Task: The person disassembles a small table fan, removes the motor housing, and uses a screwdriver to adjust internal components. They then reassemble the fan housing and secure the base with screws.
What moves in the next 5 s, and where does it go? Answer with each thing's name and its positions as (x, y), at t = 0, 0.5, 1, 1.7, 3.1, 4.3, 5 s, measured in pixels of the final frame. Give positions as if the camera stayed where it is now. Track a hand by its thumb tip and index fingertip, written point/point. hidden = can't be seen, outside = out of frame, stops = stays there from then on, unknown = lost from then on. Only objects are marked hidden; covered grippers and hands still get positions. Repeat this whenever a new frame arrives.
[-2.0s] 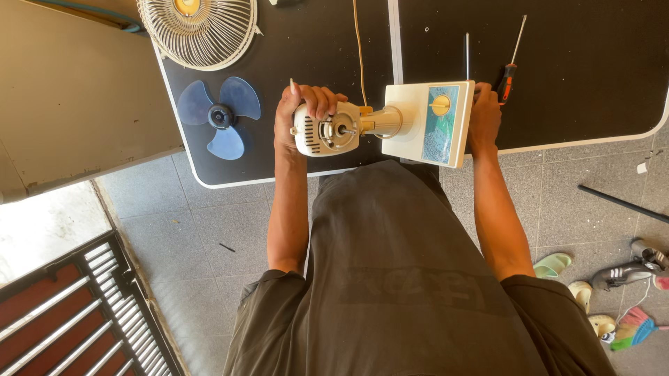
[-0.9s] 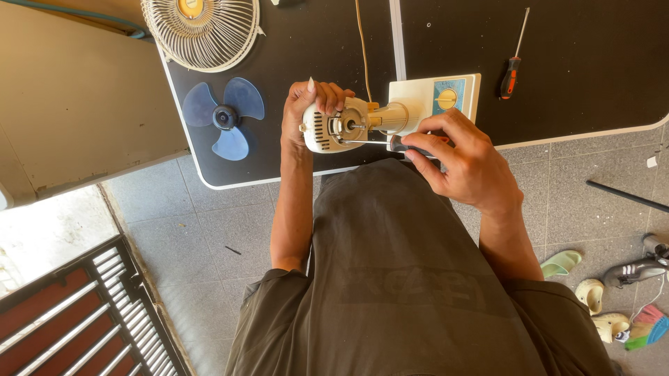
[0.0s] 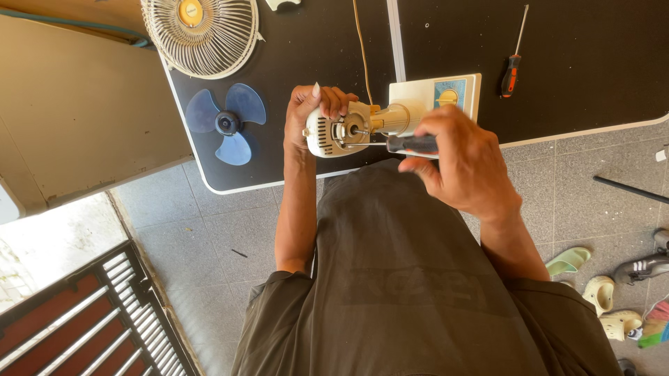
cream table fan body with base and motor: (391, 118) (390, 119) (390, 120) (393, 119) (394, 117) (396, 119) (460, 117)
large black and orange screwdriver: (395, 144) (393, 146) (396, 151) (394, 160) (380, 158) (404, 160) (531, 84)
left hand: (315, 86)/(326, 116) (319, 82)/(331, 114) (325, 82)/(336, 113) (328, 79)/(338, 111) (318, 80)/(329, 111) (336, 81)/(343, 113) (426, 82)/(431, 109)
right hand: (396, 163)/(423, 130) (399, 182)/(421, 141) (411, 171)/(428, 148) (405, 184)/(414, 166) (383, 186)/(398, 160) (400, 181)/(433, 155) (509, 108)/(527, 98)

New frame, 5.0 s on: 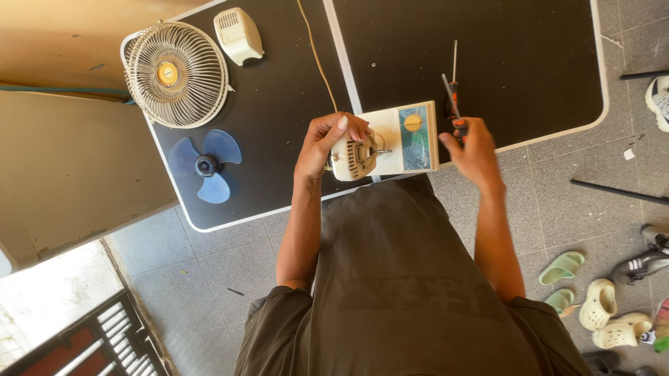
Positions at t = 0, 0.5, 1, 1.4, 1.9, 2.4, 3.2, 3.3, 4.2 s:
cream table fan body with base and motor: (380, 144) (428, 128) (433, 112) (420, 99) (388, 100) (375, 92) (374, 82) (375, 76) (359, 72)
large black and orange screwdriver: (456, 111) (441, 90) (432, 66) (436, 55) (470, 57) (456, 71) (433, 102) (441, 101) (426, 138)
left hand: (344, 118)/(357, 139) (435, 89)/(439, 107) (375, 98)/(381, 91) (435, 98)/(395, 82) (409, 91)/(398, 68) (407, 95)/(392, 82) (393, 66)/(380, 65) (389, 64)/(376, 62) (340, 64)/(336, 60)
right hand: (440, 132)/(456, 123) (425, 135)/(424, 94) (431, 117)/(418, 87) (408, 108)/(422, 80) (441, 88)/(448, 60) (432, 98)/(444, 76) (426, 105)/(436, 94) (430, 98)/(441, 93) (433, 125)/(430, 125)

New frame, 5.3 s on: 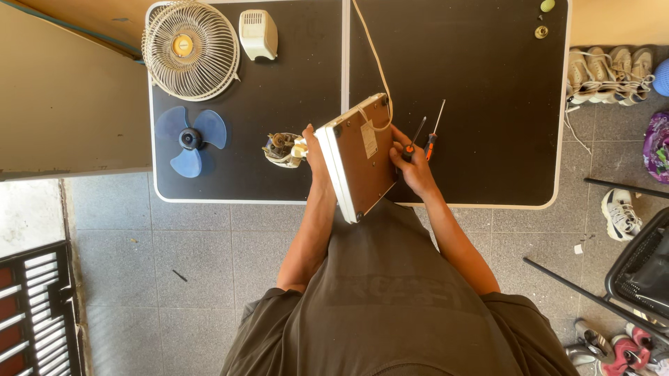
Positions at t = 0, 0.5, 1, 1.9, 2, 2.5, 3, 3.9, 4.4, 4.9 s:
cream table fan body with base and motor: (345, 155) (349, 160) (356, 156) (346, 159) (346, 159) (347, 161) (349, 159) (361, 154) (367, 152) (362, 149)
large black and orange screwdriver: (412, 146) (408, 149) (412, 151) (403, 160) (403, 160) (402, 161) (404, 159) (403, 140) (413, 143) (412, 142)
left hand: (307, 129)/(326, 126) (323, 131)/(338, 127) (299, 141)/(324, 144) (310, 130)/(304, 128) (306, 129)/(303, 128) (298, 135)/(304, 135) (310, 137)/(296, 115) (351, 130)/(338, 114) (361, 131)/(346, 115) (364, 133)/(351, 115)
right hand: (388, 150)/(388, 124) (389, 155)/(384, 134) (388, 153)/(387, 129) (379, 160)/(378, 138) (379, 160)/(378, 137) (378, 162)/(380, 136) (381, 160)/(382, 135) (409, 153)/(413, 132) (419, 149)/(421, 134) (418, 149)/(419, 134)

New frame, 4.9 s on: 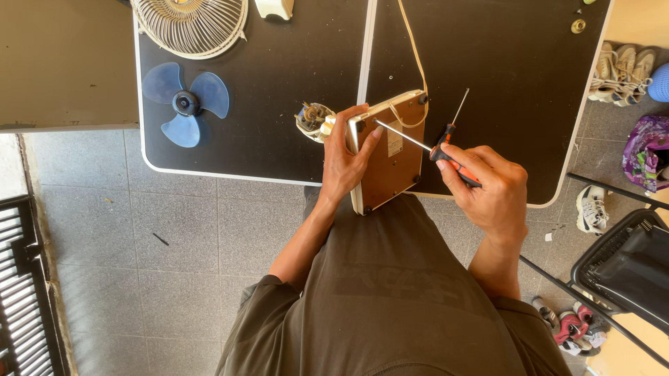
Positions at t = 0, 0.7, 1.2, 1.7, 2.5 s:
cream table fan body with base and motor: (374, 148) (353, 136) (348, 135) stops
large black and orange screwdriver: (436, 153) (430, 142) (426, 142) (424, 151) (422, 148)
right hand: (441, 160)/(445, 145) (442, 127)/(450, 139) (425, 147)/(437, 143) (428, 153)/(411, 146) (434, 143)/(427, 136)

